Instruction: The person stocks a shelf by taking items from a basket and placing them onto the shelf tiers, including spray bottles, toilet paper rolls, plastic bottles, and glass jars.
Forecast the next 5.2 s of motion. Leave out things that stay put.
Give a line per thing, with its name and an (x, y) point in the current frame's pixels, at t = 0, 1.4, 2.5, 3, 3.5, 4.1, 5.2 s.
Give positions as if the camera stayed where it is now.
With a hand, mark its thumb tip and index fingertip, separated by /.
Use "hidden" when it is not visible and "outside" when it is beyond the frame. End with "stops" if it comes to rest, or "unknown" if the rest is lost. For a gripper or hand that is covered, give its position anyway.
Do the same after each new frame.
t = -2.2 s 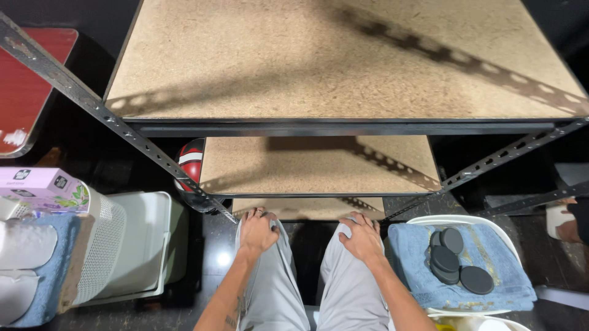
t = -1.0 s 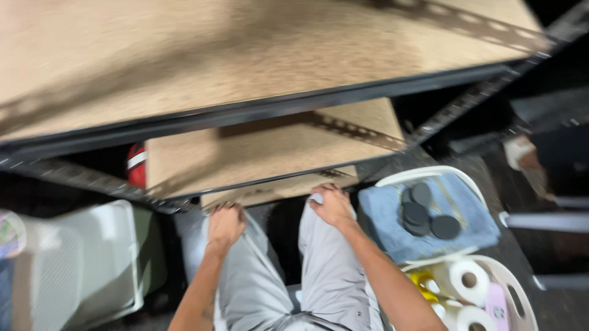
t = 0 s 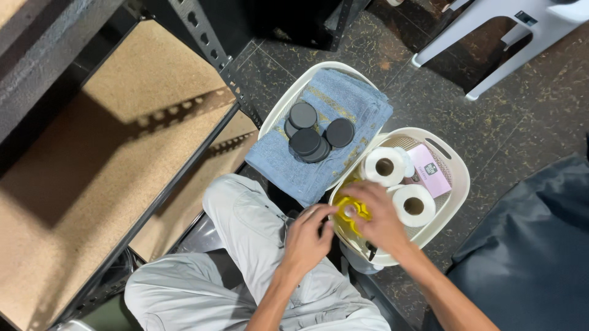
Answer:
white toilet paper roll: (384, 167) outside outside hidden hidden outside outside
white toilet paper roll: (411, 206) (411, 206) (411, 206) (411, 206) (403, 213) (413, 199) outside

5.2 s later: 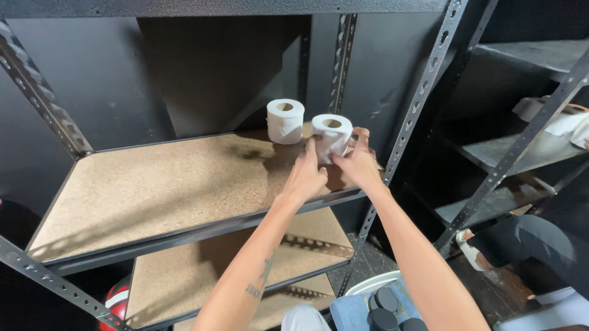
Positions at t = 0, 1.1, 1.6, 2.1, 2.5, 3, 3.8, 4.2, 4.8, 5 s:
white toilet paper roll: (331, 138) (320, 111) (327, 110) stops
white toilet paper roll: outside outside outside outside outside outside (356, 267) (327, 167) (302, 139) (302, 137)
left hand: (324, 170)/(315, 136) (327, 152)/(318, 123) (358, 197)/(370, 191) outside outside outside (359, 294)/(335, 242) (323, 187)/(308, 151) (293, 151)/(279, 133) (291, 149)/(275, 127)
right hand: (330, 156)/(350, 132) (327, 131)/(334, 123) (376, 211)/(372, 198) outside outside outside (369, 302)/(371, 263) (328, 191)/(353, 145) (309, 155)/(325, 125) (312, 153)/(329, 123)

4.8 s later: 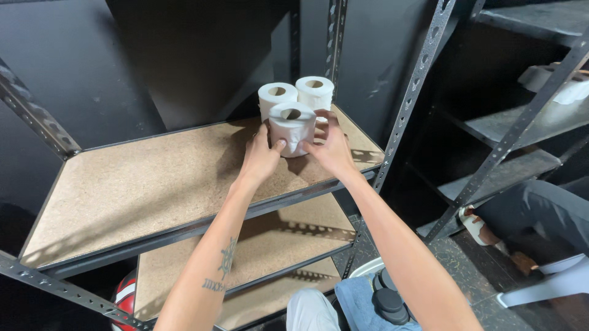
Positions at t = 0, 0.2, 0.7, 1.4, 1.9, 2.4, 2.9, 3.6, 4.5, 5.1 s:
white toilet paper roll: (292, 129) (291, 126) hidden hidden (296, 145) (296, 145) (296, 145) (289, 123) hidden hidden
white toilet paper roll: outside outside outside outside outside (371, 237) (343, 132) (329, 117) hidden hidden
left hand: (283, 141)/(268, 123) (279, 140)/(263, 117) (374, 302)/(388, 289) outside outside (365, 263)/(344, 233) (338, 173)/(333, 140) (297, 161)/(293, 130) outside outside
right hand: (299, 145)/(315, 112) (302, 143)/(319, 110) (391, 291)/(391, 277) outside outside (374, 271)/(407, 243) (342, 151)/(365, 123) (327, 131)/(346, 102) outside outside

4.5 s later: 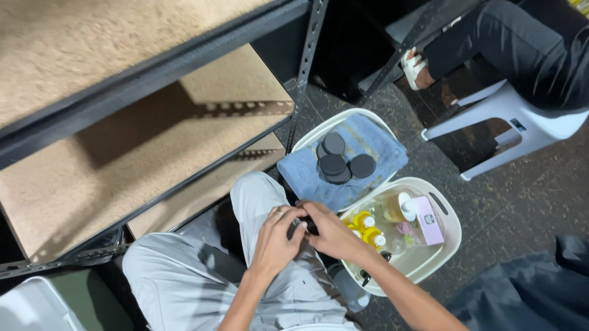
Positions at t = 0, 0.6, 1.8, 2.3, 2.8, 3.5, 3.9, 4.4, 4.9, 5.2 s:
yellow drink bottle: (364, 222) (364, 222) (367, 222) (374, 209) (214, 285) outside outside outside outside outside
left hand: (301, 224)/(305, 213) (307, 236)/(308, 231) (327, 242)/(331, 237) (347, 235)/(342, 202) (222, 302)/(206, 241) outside outside outside outside unknown
right hand: (305, 232)/(297, 214) (309, 239)/(301, 219) (366, 228)/(366, 216) (381, 210)/(378, 199) outside/(206, 286) outside outside outside outside outside

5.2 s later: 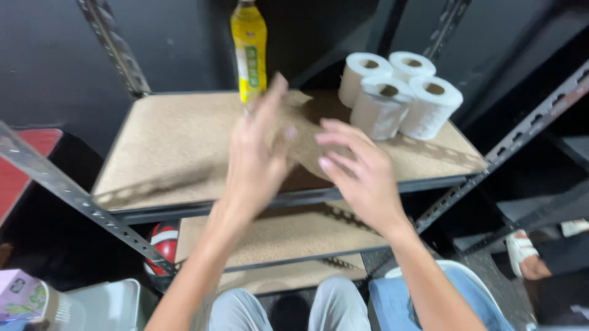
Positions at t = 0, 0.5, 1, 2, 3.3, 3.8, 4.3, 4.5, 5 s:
yellow drink bottle: outside outside outside outside (303, 87) (287, 54) (283, 41) stops
left hand: (290, 126)/(281, 81) outside outside outside (288, 131)/(285, 119) (257, 75)/(238, 68) (254, 82)/(239, 64) (246, 85)/(240, 62) (253, 82)/(239, 70)
right hand: (322, 162)/(316, 144) outside outside outside (308, 109)/(316, 84) (287, 73)/(300, 48) (283, 60)/(292, 38) (288, 68)/(284, 48) (286, 64)/(294, 56)

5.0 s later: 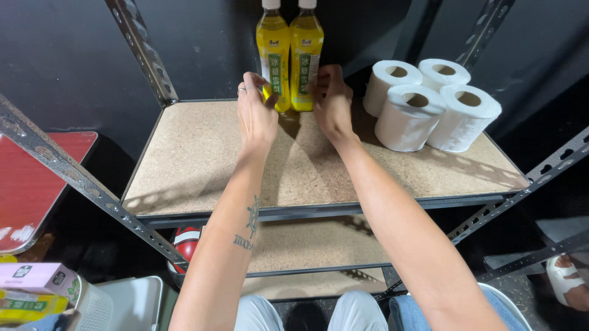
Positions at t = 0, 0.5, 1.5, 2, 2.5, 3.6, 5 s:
yellow drink bottle: outside outside outside outside outside (369, 132) (335, 55)
left hand: (275, 95)/(262, 84) (277, 99)/(262, 88) outside outside outside (365, 158)/(344, 117) (312, 115)/(321, 86)
right hand: (308, 78)/(317, 69) (311, 105)/(315, 79) outside outside outside (362, 173)/(380, 125) (332, 102)/(347, 85)

